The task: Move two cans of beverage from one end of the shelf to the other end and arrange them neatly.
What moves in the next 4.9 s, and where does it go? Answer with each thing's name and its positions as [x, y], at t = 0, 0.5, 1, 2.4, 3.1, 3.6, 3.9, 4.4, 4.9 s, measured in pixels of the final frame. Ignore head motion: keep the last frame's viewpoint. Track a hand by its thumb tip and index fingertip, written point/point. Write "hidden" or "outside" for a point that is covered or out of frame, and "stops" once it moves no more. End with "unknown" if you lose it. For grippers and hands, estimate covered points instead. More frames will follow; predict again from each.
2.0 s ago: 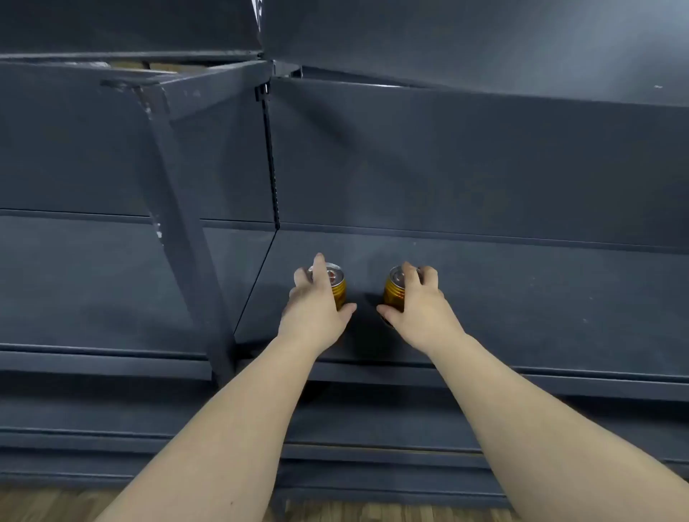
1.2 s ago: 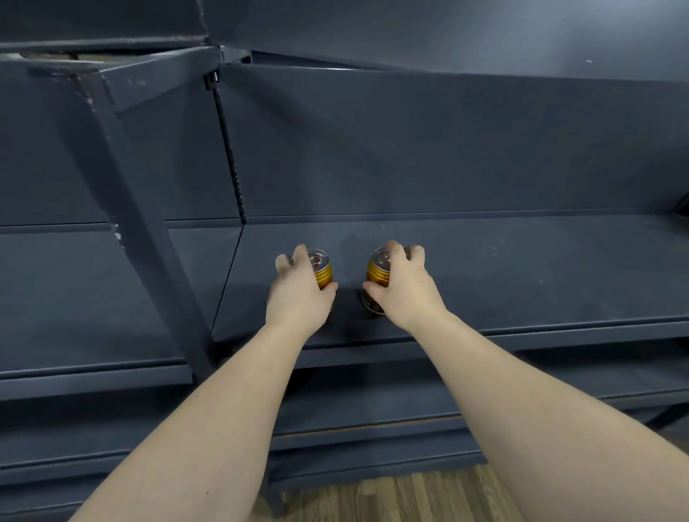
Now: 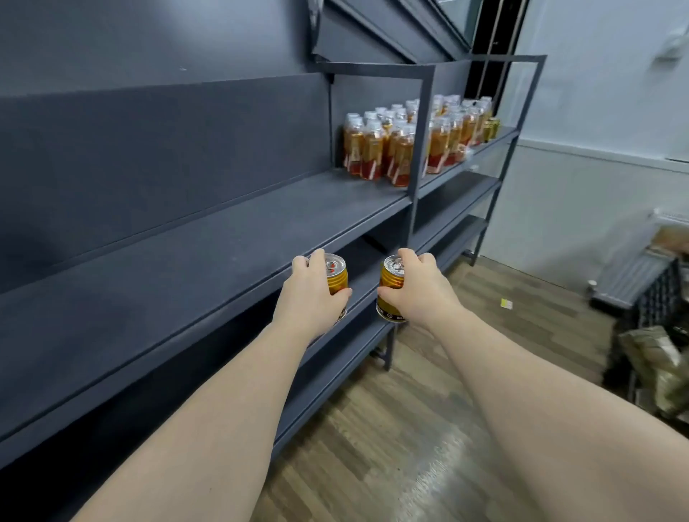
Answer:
gold beverage can: [335, 282] [457, 266] [496, 259] [558, 208] [560, 176] [572, 164] [584, 156] [582, 146] [577, 138]
gold beverage can: [392, 287] [515, 285] [552, 283] [607, 224] [592, 187] [603, 172] [614, 164] [607, 154] [601, 145]
left hand: [349, 286]/[322, 250] [473, 272]/[450, 238] [509, 265]/[496, 230] [570, 212]/[557, 189] [569, 178]/[559, 161] [581, 165]/[571, 151] [593, 157]/[583, 143] [590, 146]/[581, 134] [584, 138]/[577, 127]
right hand: [378, 285]/[398, 253] [502, 280]/[526, 258] [536, 276]/[571, 260] [595, 219]/[619, 208] [583, 183]/[600, 177] [596, 168]/[611, 161] [607, 160]/[620, 153] [600, 150]/[612, 145] [594, 142]/[606, 136]

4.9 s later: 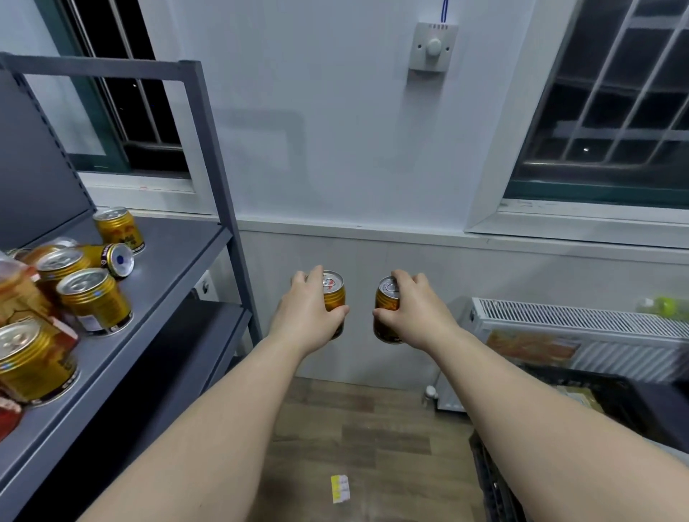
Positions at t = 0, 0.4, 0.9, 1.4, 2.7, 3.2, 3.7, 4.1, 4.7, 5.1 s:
gold beverage can: [332, 299] [328, 259] [269, 245] [196, 243] [151, 252] [150, 255] [157, 252] [178, 259] [145, 368] outside
gold beverage can: [389, 309] [372, 263] [322, 239] [245, 230] [175, 236] [173, 237] [181, 234] [200, 242] [171, 323] [86, 510]
left hand: [347, 303]/[321, 263] [342, 261]/[315, 229] [284, 244]/[251, 221] [212, 238]/[166, 220] [162, 245]/[106, 235] [161, 248]/[104, 238] [169, 246]/[111, 236] [188, 251]/[132, 241] [160, 349]/[73, 369] outside
right hand: [372, 309]/[391, 278] [360, 261]/[371, 238] [312, 239]/[315, 215] [233, 233]/[231, 205] [167, 242]/[145, 217] [167, 242]/[144, 217] [175, 238]/[151, 212] [196, 247]/[166, 220] [172, 336]/[109, 313] outside

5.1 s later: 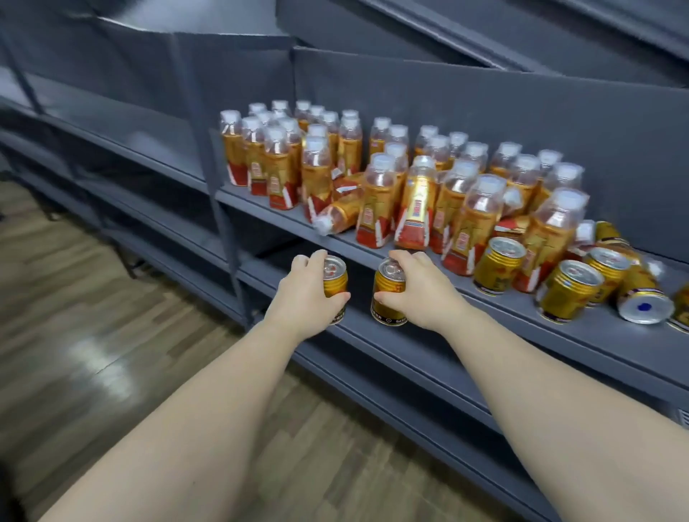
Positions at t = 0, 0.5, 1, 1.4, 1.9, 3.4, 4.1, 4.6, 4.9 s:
gold beverage can: [333, 285] [171, 275] [79, 265] [57, 234] [15, 212] outside outside outside [31, 94]
gold beverage can: [390, 292] [238, 265] [149, 247] [119, 219] [76, 200] [26, 139] [11, 116] [32, 99] [60, 93]
left hand: [349, 291]/[328, 252] [186, 276]/[160, 249] [97, 262]/[59, 242] [75, 230]/[34, 215] [30, 208]/outside outside outside [7, 101]/outside [37, 93]/[22, 80]
right hand: [374, 294]/[389, 250] [221, 269]/[234, 229] [132, 251]/[137, 217] [103, 222]/[105, 196] [60, 202]/[61, 176] [14, 138]/[16, 122] outside/[6, 100] [23, 97]/[29, 85] [51, 91]/[59, 79]

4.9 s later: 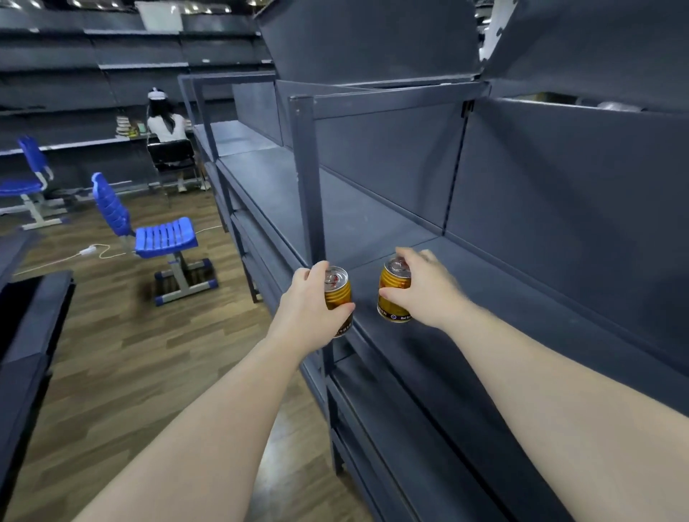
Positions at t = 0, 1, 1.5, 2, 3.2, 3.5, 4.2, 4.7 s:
gold beverage can: [337, 297] [440, 236] [455, 239] [452, 237] [456, 231] stops
gold beverage can: [395, 288] [483, 253] [488, 254] [490, 256] [487, 248] stops
left hand: [353, 299]/[326, 257] [447, 246]/[441, 215] [459, 246]/[460, 216] [460, 248]/[450, 212] [458, 239]/[455, 217] stops
right hand: [380, 287]/[396, 246] [469, 248]/[505, 228] [474, 249]/[515, 235] [475, 256]/[523, 237] [471, 251]/[511, 243] [471, 250]/[511, 241] [470, 241]/[507, 239] [468, 247]/[507, 244]

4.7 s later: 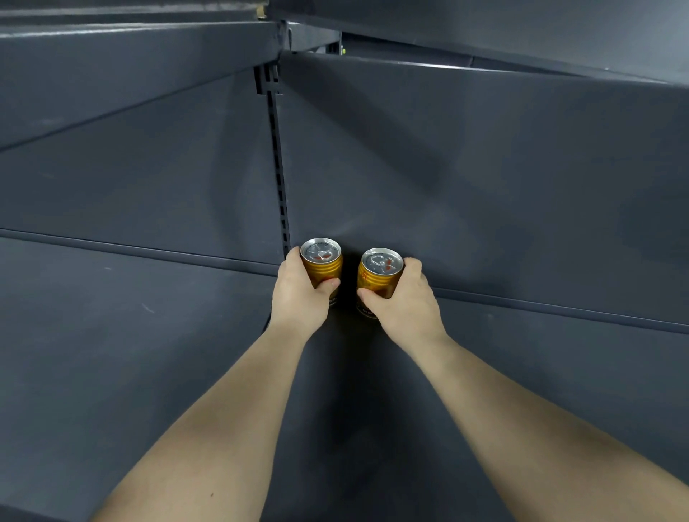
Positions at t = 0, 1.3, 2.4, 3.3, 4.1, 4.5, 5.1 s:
left hand: [336, 278]/[307, 249] [333, 280]/[306, 250] [327, 302]/[289, 272] [540, 380]/[494, 320] outside unknown
right hand: [358, 289]/[395, 263] [352, 292]/[392, 265] [370, 315]/[402, 278] [580, 391]/[593, 343] unknown

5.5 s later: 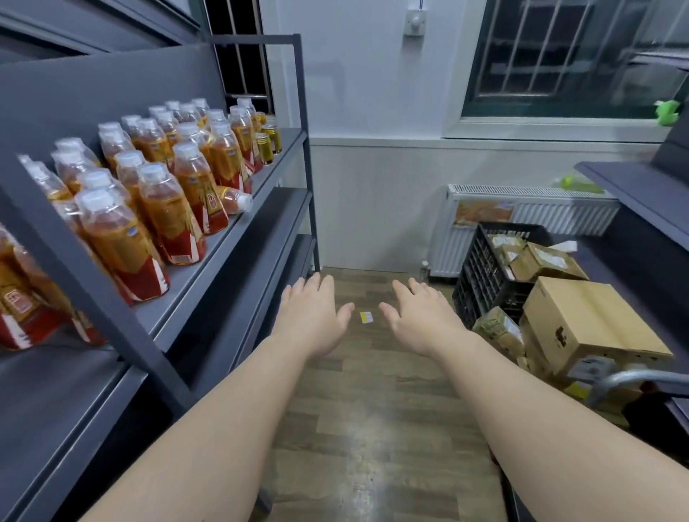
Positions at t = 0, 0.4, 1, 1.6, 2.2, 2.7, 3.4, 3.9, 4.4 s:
left hand: [349, 301]/[326, 275] [368, 250]/[346, 240] [372, 195]/[355, 186] [368, 170]/[353, 163] [362, 157]/[346, 152] [327, 137]/[312, 131] [277, 144]/[266, 133] [272, 143]/[256, 145] [271, 142]/[260, 144]
right hand: [384, 302]/[397, 279] [402, 247]/[408, 232] [394, 193]/[400, 185] [383, 170]/[386, 170] [377, 153]/[377, 154] [335, 136]/[334, 133] [277, 139]/[265, 126] [273, 143]/[261, 128] [273, 143]/[261, 129]

